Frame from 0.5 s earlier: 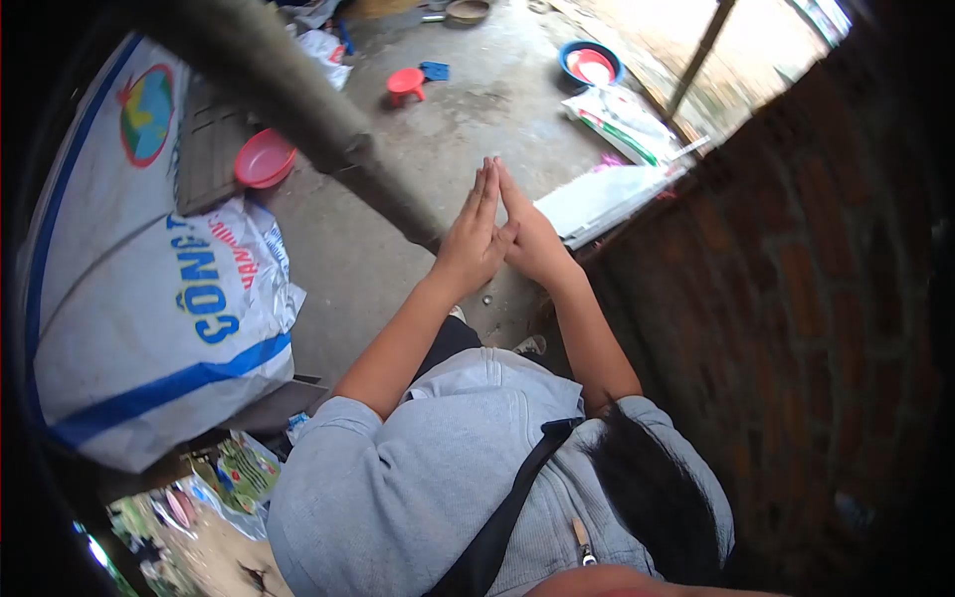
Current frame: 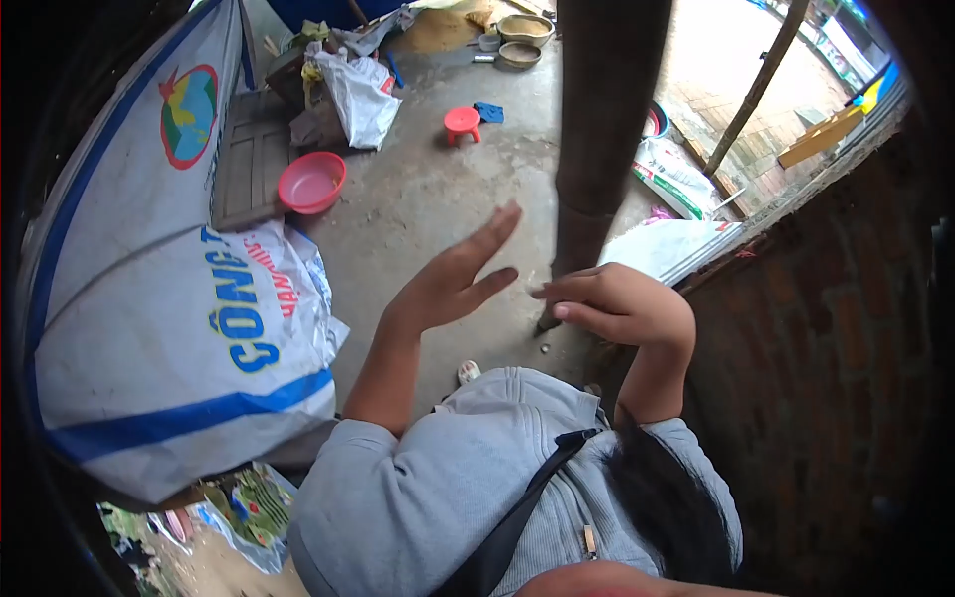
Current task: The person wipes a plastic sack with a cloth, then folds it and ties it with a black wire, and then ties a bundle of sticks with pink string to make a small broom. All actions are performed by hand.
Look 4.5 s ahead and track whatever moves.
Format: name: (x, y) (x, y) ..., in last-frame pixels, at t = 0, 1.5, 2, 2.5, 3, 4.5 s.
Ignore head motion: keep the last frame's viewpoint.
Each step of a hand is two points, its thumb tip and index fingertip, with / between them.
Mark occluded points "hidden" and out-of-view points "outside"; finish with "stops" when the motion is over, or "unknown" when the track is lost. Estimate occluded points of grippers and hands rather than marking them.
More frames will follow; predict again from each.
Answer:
left hand: (512, 279)/(521, 226) (406, 62)/(390, 26) unknown
right hand: (559, 319)/(540, 285) (417, 76)/(431, 31) unknown

